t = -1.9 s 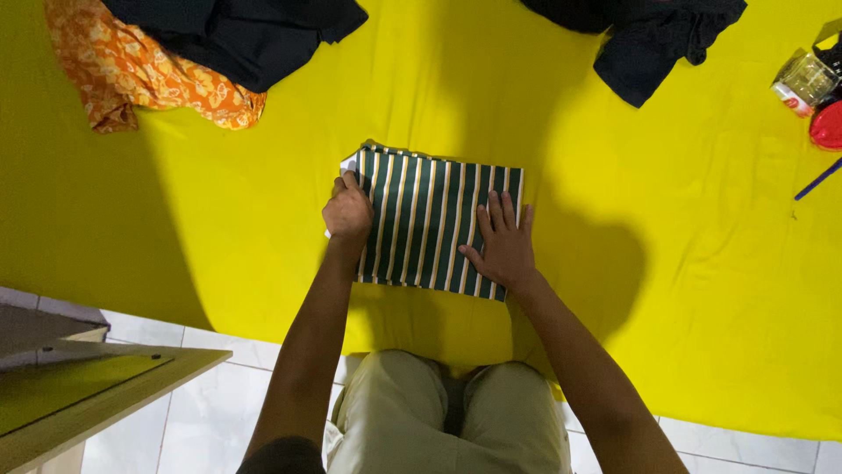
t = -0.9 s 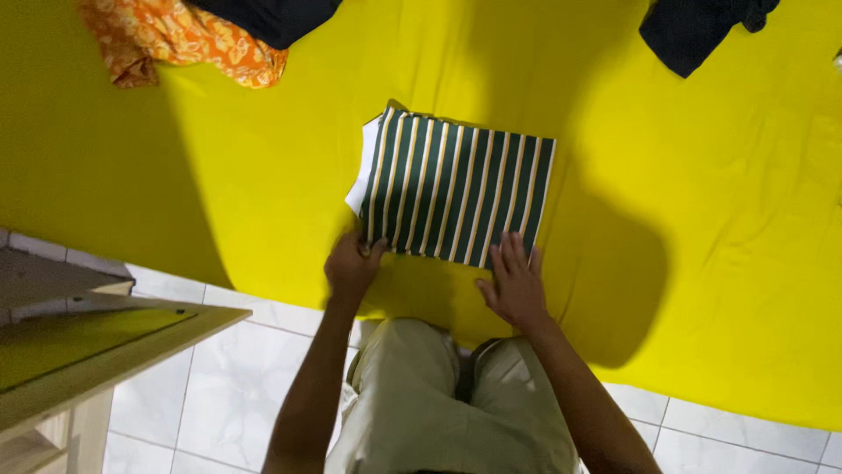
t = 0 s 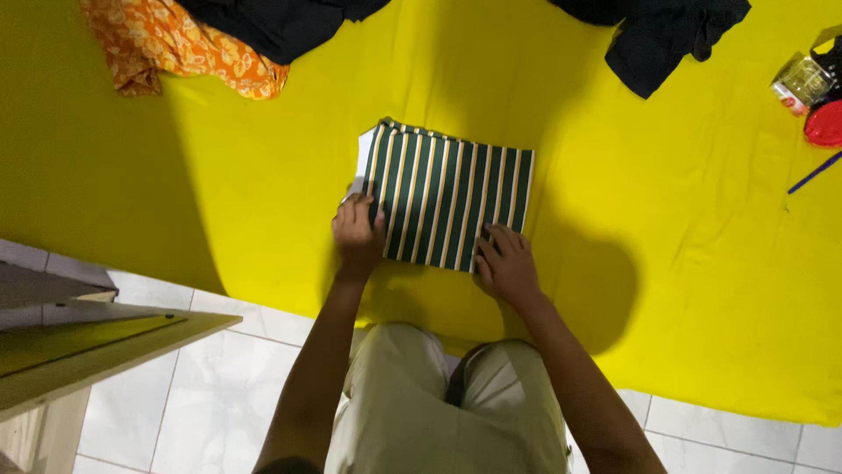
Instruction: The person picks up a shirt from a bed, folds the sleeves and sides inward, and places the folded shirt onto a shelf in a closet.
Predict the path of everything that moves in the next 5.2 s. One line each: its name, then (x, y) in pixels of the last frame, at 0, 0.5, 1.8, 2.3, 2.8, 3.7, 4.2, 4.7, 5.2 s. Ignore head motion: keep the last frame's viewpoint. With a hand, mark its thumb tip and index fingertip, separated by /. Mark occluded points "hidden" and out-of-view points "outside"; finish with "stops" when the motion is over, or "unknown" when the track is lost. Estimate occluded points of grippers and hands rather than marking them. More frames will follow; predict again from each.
green striped polo shirt with white collar: (445, 199) (440, 204) (446, 194) (446, 194) (441, 201) (392, 309) (396, 391) (494, 365) (520, 254)
left hand: (381, 213)/(369, 199) (386, 125)/(381, 123) (405, 166)/(386, 136) (392, 235)/(372, 198) (367, 242)/(343, 234) (345, 309)/(324, 284) (340, 392)/(328, 347) (417, 348)/(407, 305) (462, 292)/(439, 308)
right hand: (480, 258)/(480, 240) (523, 156)/(528, 156) (451, 216)/(474, 180) (482, 263)/(496, 225) (386, 254)/(383, 221) (393, 345)/(382, 324) (473, 417)/(453, 393) (588, 344)/(576, 322) (565, 313)/(565, 318)

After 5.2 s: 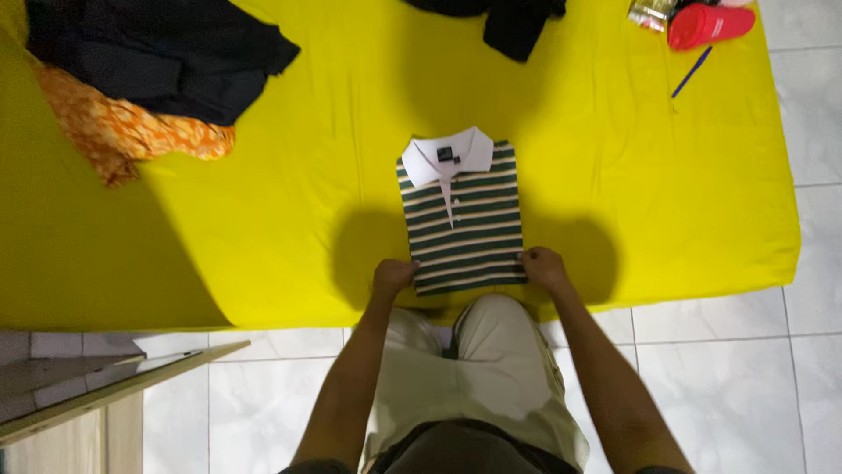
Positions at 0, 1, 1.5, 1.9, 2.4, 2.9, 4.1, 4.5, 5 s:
left hand: (423, 261)/(410, 282) (404, 227)/(402, 229) (399, 167)/(403, 177) (408, 167)/(408, 183) (406, 165)/(399, 169) (446, 175)/(448, 158) (416, 165)/(405, 157) (466, 191)/(469, 164) (471, 229)/(471, 189)
right hand: (515, 253)/(520, 259) (515, 203)/(522, 196) (516, 156)/(519, 159) (506, 153)/(513, 156) (505, 153)/(518, 142) (470, 179)/(462, 170) (435, 225)/(449, 191) (442, 228)/(452, 197) (471, 236)/(486, 207)

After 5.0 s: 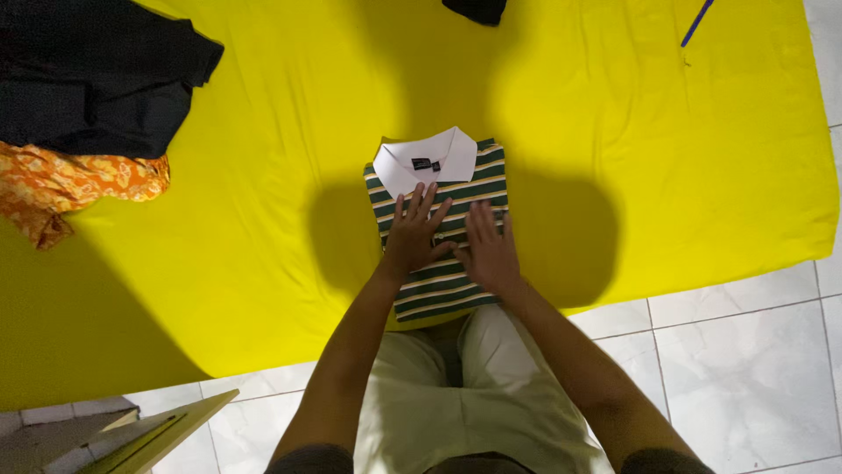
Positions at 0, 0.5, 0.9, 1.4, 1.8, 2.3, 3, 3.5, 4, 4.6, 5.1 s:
green striped polo shirt with white collar: (439, 228) (439, 228) (439, 228) (443, 231) (446, 233) (444, 238) (443, 230) (441, 228) (441, 211) (433, 186) (438, 191)
left hand: (456, 246)/(449, 201) (458, 249)/(447, 203) (409, 302)/(382, 277) (402, 293)/(397, 297) (407, 308)/(397, 311) (380, 300)/(381, 276) (398, 289)/(402, 252) (389, 288)/(403, 263) (393, 262)/(400, 252) (372, 194)/(375, 209) (380, 190)/(378, 204)
right hand: (457, 252)/(470, 216) (463, 207)/(480, 167) (490, 313)/(502, 277) (507, 295)/(510, 296) (509, 295)/(506, 299) (541, 274)/(532, 252) (516, 272)/(486, 248) (512, 265)/(491, 247) (511, 243)/(499, 230) (495, 169)/(500, 171) (501, 181)/(507, 192)

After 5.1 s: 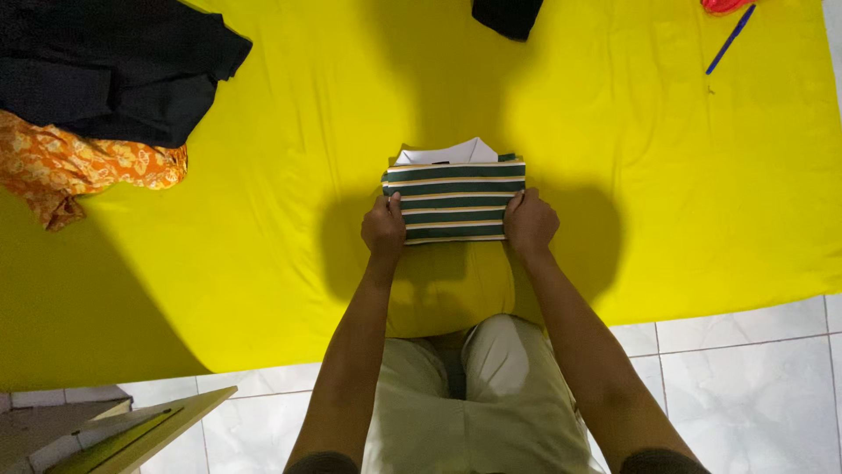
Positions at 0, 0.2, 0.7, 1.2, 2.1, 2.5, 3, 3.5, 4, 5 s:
green striped polo shirt with white collar: (454, 198) (450, 195) (451, 198) (451, 198) (486, 342) outside outside hidden hidden hidden
left hand: (396, 193)/(392, 207) (390, 198)/(388, 210) (401, 183)/(380, 194) (398, 190)/(396, 195) (410, 335)/(408, 335) outside outside unknown
right hand: (518, 191)/(523, 203) (514, 180)/(521, 190) (508, 180)/(529, 183) (504, 176)/(511, 182) (555, 317)/(556, 310) (590, 463)/(589, 449) outside unknown

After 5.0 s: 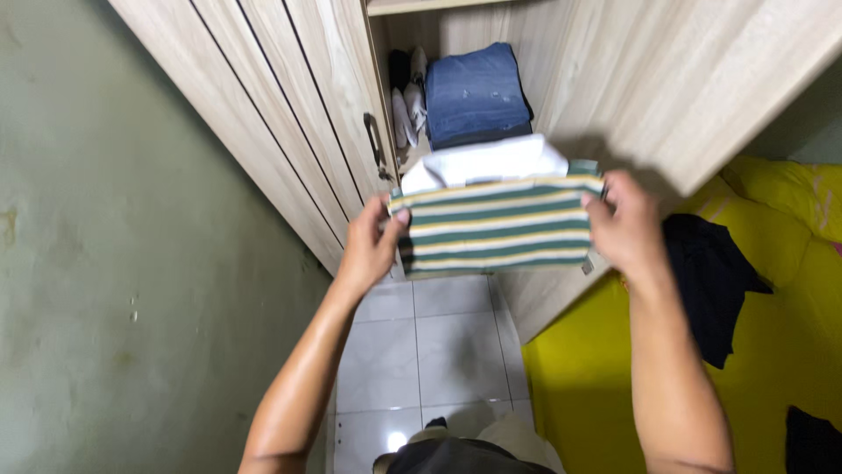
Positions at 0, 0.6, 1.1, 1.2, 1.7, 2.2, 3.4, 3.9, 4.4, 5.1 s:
green striped polo shirt with white collar: (495, 215) outside outside outside outside outside outside outside outside outside
left hand: (405, 212)/(406, 201) outside outside outside outside outside outside outside outside outside
right hand: (584, 196)/(590, 184) outside outside outside outside outside unknown

